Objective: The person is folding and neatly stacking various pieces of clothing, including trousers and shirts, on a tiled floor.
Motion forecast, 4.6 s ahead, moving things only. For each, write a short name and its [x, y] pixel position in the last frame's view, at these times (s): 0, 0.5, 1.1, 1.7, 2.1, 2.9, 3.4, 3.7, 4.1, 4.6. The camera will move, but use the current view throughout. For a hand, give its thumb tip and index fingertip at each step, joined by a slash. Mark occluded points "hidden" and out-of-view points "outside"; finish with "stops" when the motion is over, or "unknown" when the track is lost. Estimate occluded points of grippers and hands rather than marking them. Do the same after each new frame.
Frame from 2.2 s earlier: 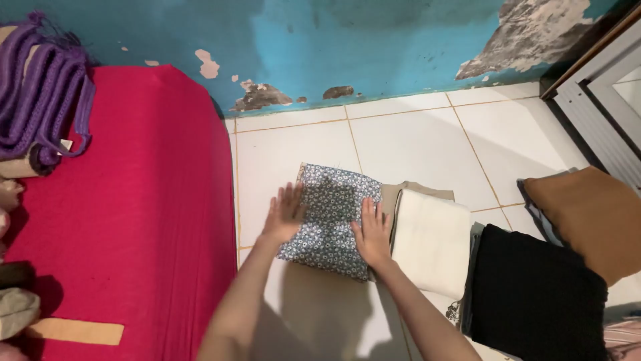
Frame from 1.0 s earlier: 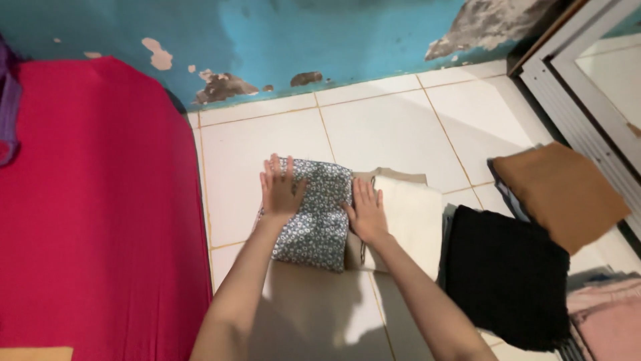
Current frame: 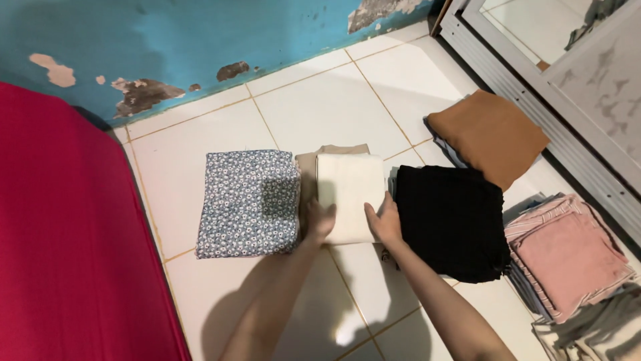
folded cream-white garment: [351, 198] [354, 201] [341, 183] [237, 193] [234, 207] [247, 204] [246, 206] stops
left hand: [334, 204]/[314, 198] [340, 196]/[318, 194] [321, 169]/[321, 173] [202, 187]/[197, 152] [213, 197]/[203, 176] [221, 199]/[202, 179] [240, 190]/[228, 159] [243, 200]/[236, 174] stops
right hand: [367, 203]/[388, 192] [366, 188]/[368, 204] [362, 180]/[357, 184] [260, 177]/[267, 177] [248, 198]/[272, 175] [268, 195]/[285, 180] [249, 187]/[262, 157] [243, 200]/[254, 174] stops

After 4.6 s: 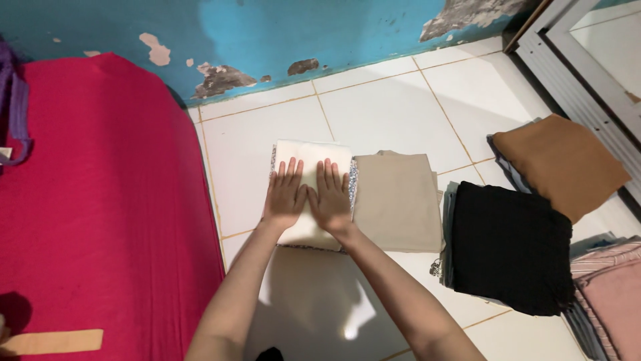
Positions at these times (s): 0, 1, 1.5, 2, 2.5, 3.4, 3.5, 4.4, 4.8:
left hand: [306, 187]/[302, 163] [302, 186]/[299, 161] [308, 186]/[302, 162] [368, 217]/[358, 185] [387, 248]/[379, 226] [493, 167]/[477, 154] [496, 165]/[479, 152] [565, 167]/[517, 162] [562, 163]/[518, 157]
right hand: [306, 188]/[318, 163] [307, 199]/[325, 168] [353, 217]/[369, 184] [406, 221]/[406, 201] [485, 204]/[479, 197] [567, 210]/[575, 209] [567, 209]/[574, 211] [555, 180]/[549, 190] [584, 181]/[569, 177]

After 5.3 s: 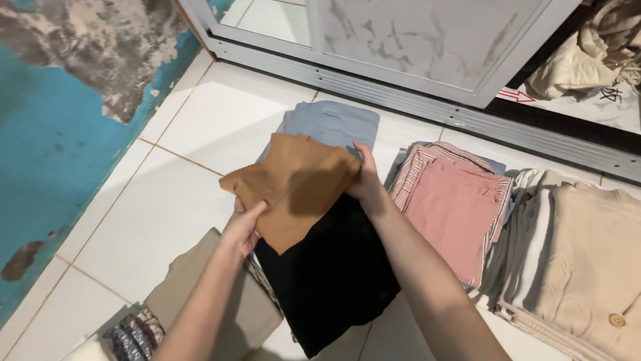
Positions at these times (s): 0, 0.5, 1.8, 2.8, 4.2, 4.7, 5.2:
folded brown trousers: [293, 187] [278, 246] outside outside [193, 339] outside outside
left hand: [270, 198]/[248, 187] [239, 262]/[213, 233] outside outside outside/[230, 335] outside/[219, 339] outside
right hand: [352, 140]/[336, 151] [301, 191]/[306, 199] [263, 351]/[279, 344] outside/[267, 336] outside outside [203, 323]/[198, 282]

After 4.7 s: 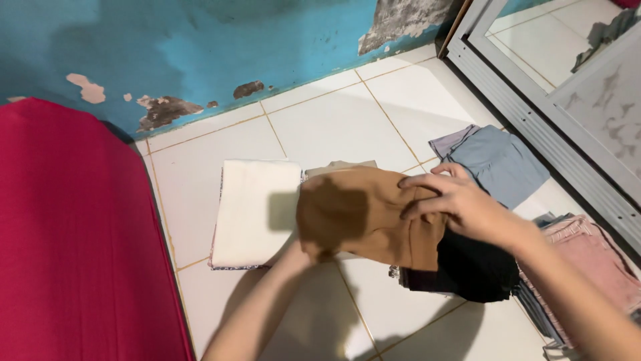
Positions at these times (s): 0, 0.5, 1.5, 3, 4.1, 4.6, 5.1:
folded brown trousers: [369, 216] [373, 211] [372, 223] [347, 209] [348, 201] stops
left hand: [372, 229]/[366, 220] [382, 237]/[370, 227] [298, 200]/[323, 192] [326, 241]/[298, 224] [316, 253]/[315, 236] [309, 253]/[314, 241] [317, 244]/[318, 237]
right hand: [434, 205]/[409, 215] [429, 190]/[456, 163] [390, 215]/[399, 208] [370, 219]/[379, 207] [383, 251]/[386, 225] [391, 237]/[394, 235] [384, 245]/[397, 219]

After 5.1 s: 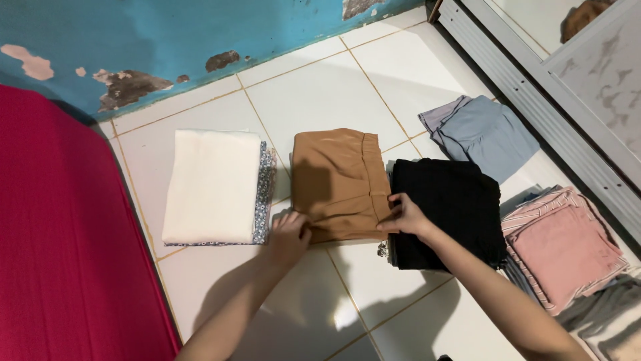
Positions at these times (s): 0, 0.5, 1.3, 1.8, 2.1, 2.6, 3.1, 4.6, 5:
left hand: [307, 230]/[308, 223] [298, 228]/[303, 221] [298, 240]/[309, 233] [299, 240]/[307, 231] [298, 239]/[308, 230] [297, 239]/[307, 230] [309, 231]/[301, 233] [305, 231]/[303, 225] [304, 235]/[306, 227]
right hand: [377, 228]/[389, 201] [367, 211]/[364, 194] [383, 215]/[379, 212] [376, 211]/[388, 196] [377, 189]/[380, 193] [380, 201]/[380, 191] [384, 202]/[388, 200] [386, 206]/[379, 194] [395, 209]/[396, 208]

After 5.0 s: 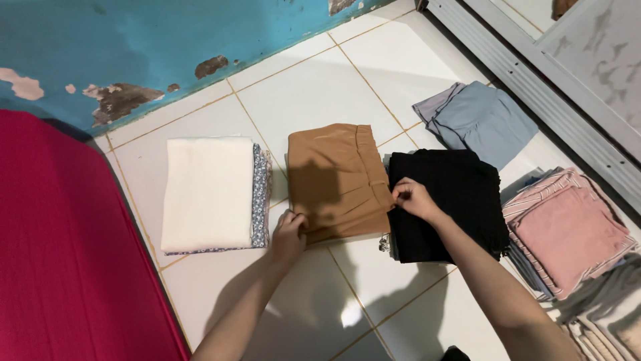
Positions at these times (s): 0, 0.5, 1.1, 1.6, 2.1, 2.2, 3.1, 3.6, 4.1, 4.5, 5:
left hand: [302, 235]/[303, 227] [303, 218]/[291, 216] [327, 242]/[298, 201] [310, 233]/[302, 210] [299, 231]/[292, 212] [298, 233]/[292, 214] [297, 237]/[294, 228] [302, 201]/[291, 201] [299, 215]/[287, 204] [306, 214]/[293, 210] [308, 193]/[298, 189]
right hand: [392, 202]/[393, 202] [377, 200]/[388, 202] [376, 197]/[383, 196] [365, 194]/[379, 193] [376, 202]/[378, 194] [376, 218]/[378, 208] [374, 218]/[384, 206] [369, 207]/[383, 201] [363, 214]/[381, 203] [361, 210]/[373, 205] [367, 189]/[372, 177]

